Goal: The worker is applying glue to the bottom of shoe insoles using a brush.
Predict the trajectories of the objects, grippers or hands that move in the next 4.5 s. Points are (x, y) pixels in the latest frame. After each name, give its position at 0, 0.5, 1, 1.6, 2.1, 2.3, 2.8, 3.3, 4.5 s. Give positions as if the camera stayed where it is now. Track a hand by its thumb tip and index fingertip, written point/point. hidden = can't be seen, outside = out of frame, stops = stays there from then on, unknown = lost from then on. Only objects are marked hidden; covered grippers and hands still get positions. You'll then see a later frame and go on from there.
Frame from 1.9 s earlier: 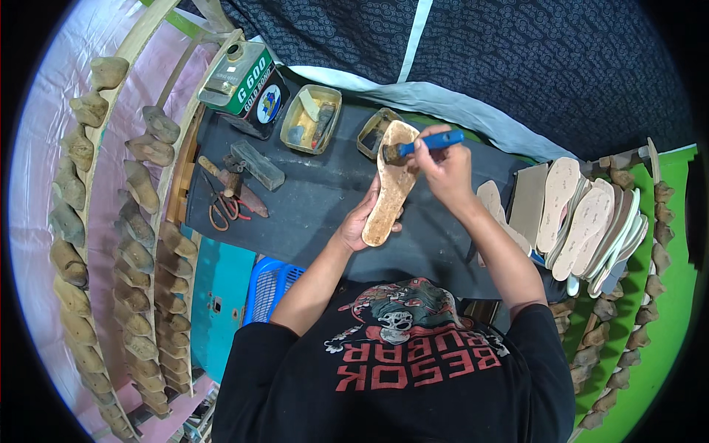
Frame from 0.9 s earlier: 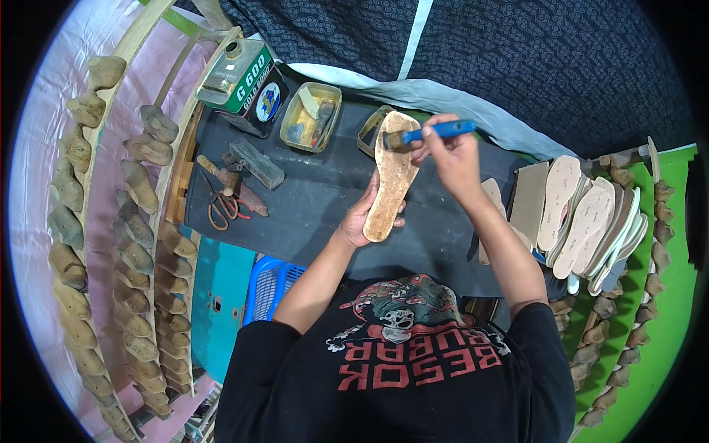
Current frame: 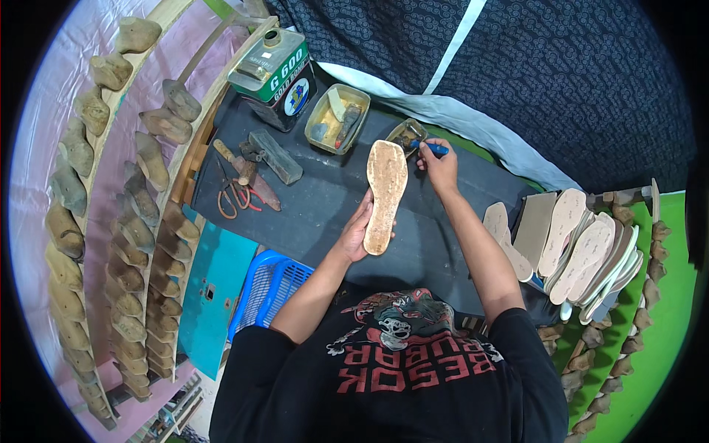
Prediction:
tan shoe insole: (385, 197) (398, 194) (409, 219) (365, 288) (316, 315) (308, 303) (308, 272) (306, 274) (291, 271)
left hand: (370, 205)/(375, 187) (385, 201)/(387, 183) (403, 234)/(399, 212) (364, 305)/(361, 290) (319, 325)/(317, 317) (311, 311)/(306, 307) (312, 280)/(309, 277) (306, 284)/(307, 283) (350, 275)/(354, 276)
right hand: (421, 144)/(424, 145) (428, 157)/(440, 152) (438, 228)/(425, 212) (386, 297)/(373, 281) (329, 311)/(320, 307) (318, 301)/(313, 299) (322, 270)/(320, 265) (323, 278)/(320, 275) (416, 291)/(413, 291)

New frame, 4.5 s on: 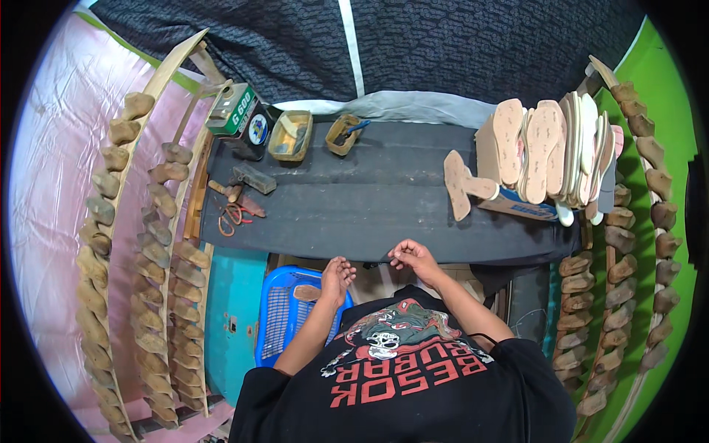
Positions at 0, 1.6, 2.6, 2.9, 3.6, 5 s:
tan shoe insole: (456, 185) (390, 199) (378, 208) (377, 212) (360, 206) (351, 194)
left hand: (338, 260)/(343, 260) (384, 229)/(379, 205) (359, 205)/(359, 194) (361, 199)/(362, 187) (342, 187)/(369, 193) (339, 184)/(361, 180)
right hand: (398, 252)/(396, 253) (395, 228)/(400, 209) (401, 186)/(405, 177) (394, 183)/(393, 183) (378, 177)/(378, 179) (358, 130)/(360, 126)

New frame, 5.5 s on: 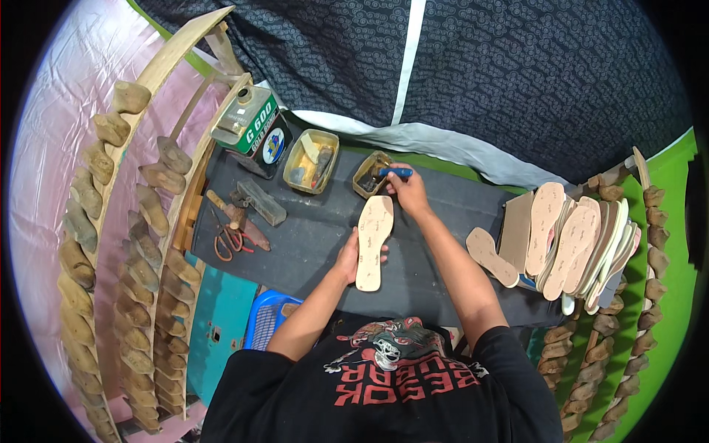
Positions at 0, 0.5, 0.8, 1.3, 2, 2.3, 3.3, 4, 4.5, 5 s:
blue-handled glue brush: (391, 173) (427, 190) (434, 211) (428, 222) (431, 212) (419, 220) (444, 210) (409, 176) (383, 169) (406, 186)
tan shoe insole: (372, 243) (380, 242) (395, 246) (397, 253) (398, 254) (396, 255) (394, 246) (373, 244) (351, 243) (368, 242)
left hand: (356, 228)/(381, 232) (364, 227)/(389, 234) (379, 228)/(402, 239) (381, 233)/(407, 246) (384, 233)/(409, 247) (385, 235)/(408, 248) (376, 228)/(405, 239) (353, 228)/(381, 235) (332, 231)/(359, 233) (348, 225)/(377, 232)
right hand: (389, 175)/(390, 169) (429, 190)/(429, 184) (433, 212)/(433, 205) (429, 228)/(427, 217) (429, 219)/(429, 210) (418, 226)/(419, 214) (442, 216)/(446, 204) (408, 179)/(411, 172) (384, 172)/(388, 168) (408, 187)/(407, 181)

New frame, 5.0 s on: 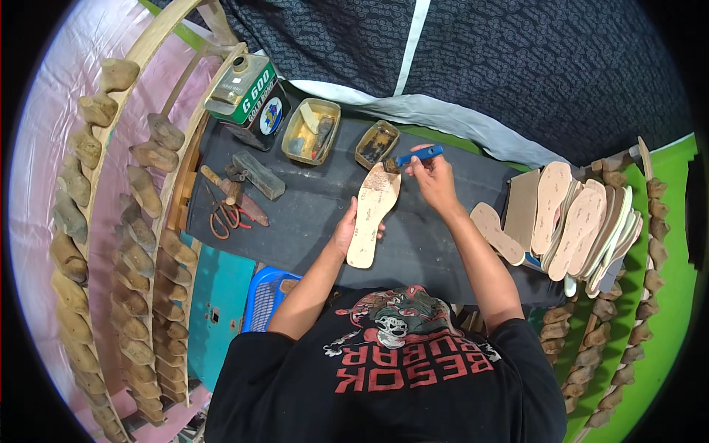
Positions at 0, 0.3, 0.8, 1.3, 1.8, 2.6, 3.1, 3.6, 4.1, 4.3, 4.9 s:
blue-handled glue brush: (413, 157) (426, 161) (424, 172) (427, 176) (430, 180) (431, 180) (433, 181) (432, 177) (428, 181) (428, 193) (422, 188)
tan shoe insole: (371, 215) (375, 216) (377, 220) (379, 225) (387, 227) (385, 227) (382, 224) (389, 224) (388, 224) (380, 218) (378, 220)
left hand: (351, 197)/(380, 205) (355, 199)/(383, 208) (357, 200)/(385, 210) (363, 204)/(390, 214) (372, 202)/(401, 218) (368, 204)/(397, 217) (364, 201)/(394, 213) (372, 202)/(401, 216) (371, 201)/(399, 214) (365, 197)/(393, 206) (360, 199)/(389, 208)
right hand: (415, 158)/(414, 152) (426, 164)/(427, 158) (423, 178)/(427, 170) (426, 183)/(429, 173) (430, 185)/(433, 175) (430, 187)/(433, 176) (433, 187)/(436, 178) (433, 184)/(434, 172) (430, 187)/(431, 176) (429, 201)/(429, 189) (422, 197)/(424, 185)

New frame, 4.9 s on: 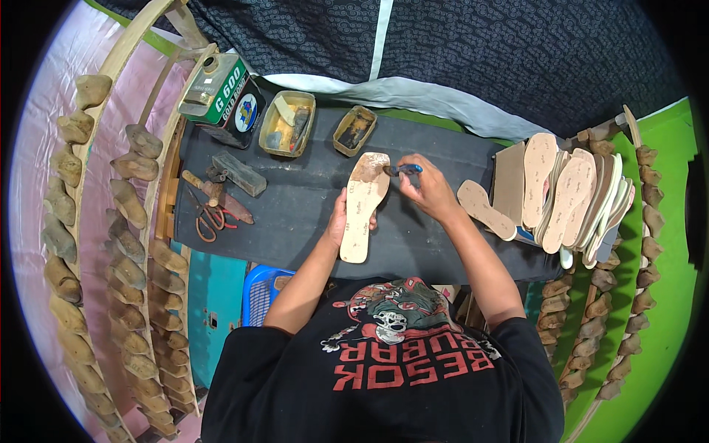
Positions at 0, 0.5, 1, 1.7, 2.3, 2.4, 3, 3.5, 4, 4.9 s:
blue-handled glue brush: (402, 169) (374, 124) (372, 126) (408, 166) (414, 176) (420, 169) (420, 198) (443, 188) (447, 189) (453, 190)
tan shoe insole: (362, 207) (355, 212) (347, 210) (366, 203) (378, 207) (379, 209) (384, 214) (400, 215) stops
left hand: (342, 187)/(373, 194) (334, 194)/(365, 200) (326, 194)/(356, 198) (345, 184)/(377, 193) (358, 186)/(388, 197) (359, 188)/(389, 199) (364, 193)/(393, 205) (380, 193)/(411, 206) (387, 202)/(415, 208) (381, 202)/(411, 206)
right hand: (403, 178)/(404, 167) (374, 130)/(376, 121) (371, 130)/(372, 124) (409, 173)/(411, 162) (414, 186)/(415, 174) (418, 178)/(420, 166) (419, 207)/(420, 197) (444, 195)/(446, 185) (446, 196)/(448, 189) (451, 194)/(452, 188)

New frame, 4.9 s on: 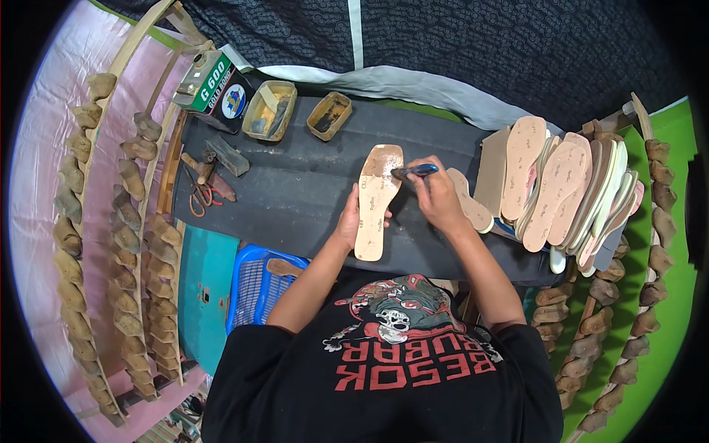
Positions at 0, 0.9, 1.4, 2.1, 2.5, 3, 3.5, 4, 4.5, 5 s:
blue-handled glue brush: (414, 172) (396, 177) (355, 121) (347, 98) (359, 142) (340, 172) (343, 163) (347, 165) (335, 187) (339, 164)
tan shoe insole: (374, 203) (365, 194) (342, 191) (335, 190) (344, 183) (350, 184) stops
left hand: (351, 184)/(384, 191) (346, 175)/(376, 185) (320, 179)/(349, 180) (316, 177)/(344, 177) (324, 167)/(351, 169) (327, 166)/(357, 167) (325, 167)/(359, 172) (326, 165)/(361, 169) stops
right hand: (413, 176)/(413, 169) (394, 183)/(395, 172) (353, 128)/(353, 121) (344, 102)/(351, 102) (353, 147)/(355, 142) (342, 178)/(342, 170) (353, 169)/(340, 156) (351, 171)/(340, 156) (344, 197)/(330, 181) (344, 173)/(337, 161)

